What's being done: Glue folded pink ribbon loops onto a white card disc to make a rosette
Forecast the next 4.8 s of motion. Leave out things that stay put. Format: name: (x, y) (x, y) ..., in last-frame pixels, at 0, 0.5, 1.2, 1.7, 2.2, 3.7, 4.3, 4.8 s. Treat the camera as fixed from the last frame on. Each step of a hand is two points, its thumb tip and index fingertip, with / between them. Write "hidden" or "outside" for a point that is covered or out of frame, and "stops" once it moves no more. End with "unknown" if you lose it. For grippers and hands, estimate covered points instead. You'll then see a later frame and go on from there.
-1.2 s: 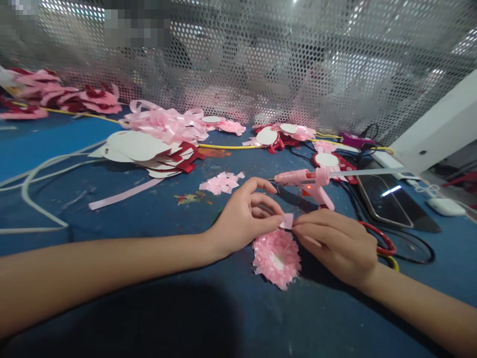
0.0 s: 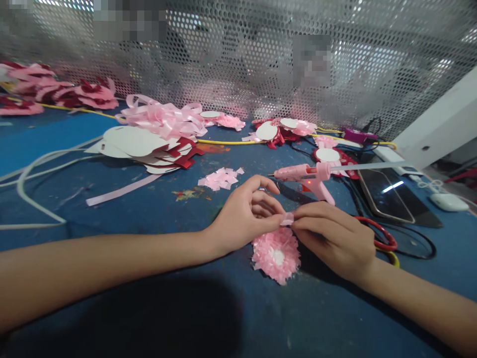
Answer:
small pink ribbon piece: (288, 219) (292, 216) (297, 220) (296, 218) (295, 225) (291, 215) (279, 196) (270, 182)
left hand: (291, 223)/(277, 198) (281, 220)/(280, 201) (291, 225)/(293, 228) (284, 222)/(288, 221) (284, 225)/(280, 211) (279, 222)/(298, 213) (270, 189)/(265, 187) (263, 185)/(256, 170)
right hand: (297, 229)/(292, 232) (303, 222)/(313, 230) (303, 228)/(315, 236) (303, 226)/(312, 235) (300, 233)/(304, 247) (296, 220)/(301, 233) (293, 221)/(307, 237) (294, 224)/(305, 241)

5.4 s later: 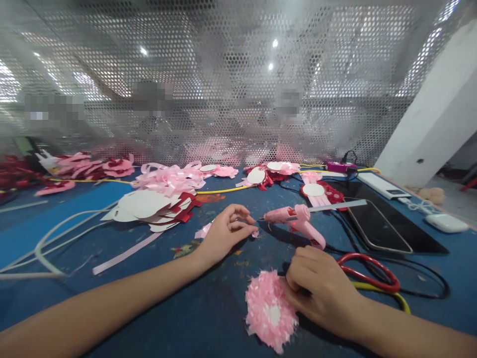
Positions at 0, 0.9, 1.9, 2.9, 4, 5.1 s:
small pink ribbon piece: (255, 233) hidden (273, 246) stops
left hand: (256, 228)/(247, 216) (251, 227)/(250, 220) (244, 226)/(249, 230) (238, 235)/(256, 244) (251, 250)/(249, 262) (251, 266)/(276, 254)
right hand: (288, 275)/(300, 295) (287, 275)/(299, 295) (286, 277)/(298, 297) (285, 279)/(298, 297) (274, 339)/(256, 267) (275, 319)/(262, 254)

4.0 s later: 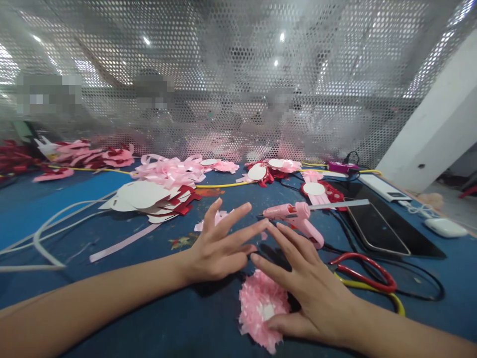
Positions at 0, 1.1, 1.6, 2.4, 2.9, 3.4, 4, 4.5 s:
left hand: (249, 245)/(246, 256) (249, 260)/(275, 250) (253, 255)/(278, 237) (231, 210)/(233, 209) (235, 208)/(232, 211) stops
right hand: (268, 333)/(253, 261) (270, 313)/(260, 249) (273, 301)/(271, 238) (277, 303)/(297, 298) (281, 290)/(306, 312) (280, 297)/(302, 315) (281, 302)/(299, 315) (292, 283)/(294, 295)

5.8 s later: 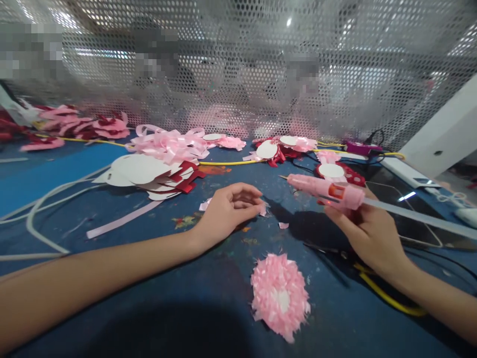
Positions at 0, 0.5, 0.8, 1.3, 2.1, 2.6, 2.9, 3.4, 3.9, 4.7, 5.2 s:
pink hot glue gun: (334, 194) (327, 218) (340, 239) (325, 254) (319, 255) (321, 255) (330, 251) (328, 209) (324, 209) (323, 207) (325, 200)
small pink ribbon piece: (264, 206) (262, 207) (262, 206) (264, 211) (265, 215) (265, 212) (266, 212) (267, 213) (269, 215) stops
right hand: (327, 207)/(326, 197) (323, 221)/(320, 212) (323, 230)/(319, 221) (326, 233)/(317, 241) (322, 236)/(310, 238) (323, 236)/(311, 236) (326, 235)/(314, 235) (315, 220)/(345, 242) (312, 218)/(344, 239) (310, 218)/(344, 234) (311, 211)/(340, 229)

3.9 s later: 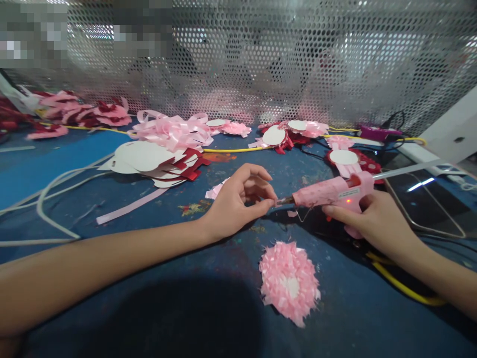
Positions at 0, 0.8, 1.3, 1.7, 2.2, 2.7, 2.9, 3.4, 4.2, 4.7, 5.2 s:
pink hot glue gun: (338, 195) (337, 193) (340, 187) (332, 192) (339, 184) stops
small pink ribbon piece: (278, 202) (278, 204) (278, 204) (276, 202) (274, 200) (279, 203) (298, 226) (307, 233) (307, 236) (307, 244) (306, 255)
left hand: (274, 204)/(267, 184) (272, 205)/(268, 184) (273, 205)/(268, 185) (275, 202)/(267, 181) (275, 200)/(264, 179) (280, 206)/(267, 180) (296, 225)/(280, 194) (309, 237)/(290, 202) (305, 238)/(295, 208) (301, 246)/(306, 221) (297, 253)/(310, 238)
right hand: (323, 205)/(358, 227) (320, 205)/(357, 222) (322, 198)/(353, 217) (323, 199)/(326, 197) (374, 184)/(390, 181) (352, 211)/(361, 234) (319, 230)/(316, 222) (311, 237)/(307, 237) (313, 239)/(311, 242) (313, 247)/(312, 248) (311, 253)/(311, 258)

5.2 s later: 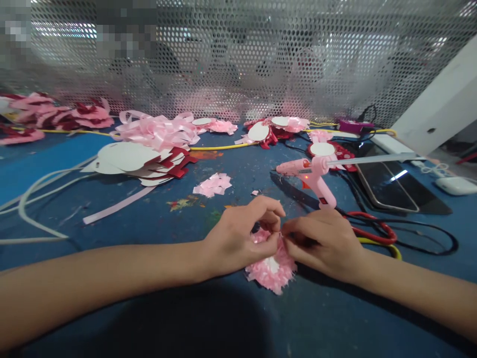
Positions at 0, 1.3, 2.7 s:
small pink ribbon piece: (280, 236) (278, 224) hidden
left hand: (273, 235)/(282, 220) (281, 231)/(287, 225) (258, 204)/(280, 202)
right hand: (284, 233)/(287, 239) (284, 225)/(301, 229) (284, 223)/(297, 227)

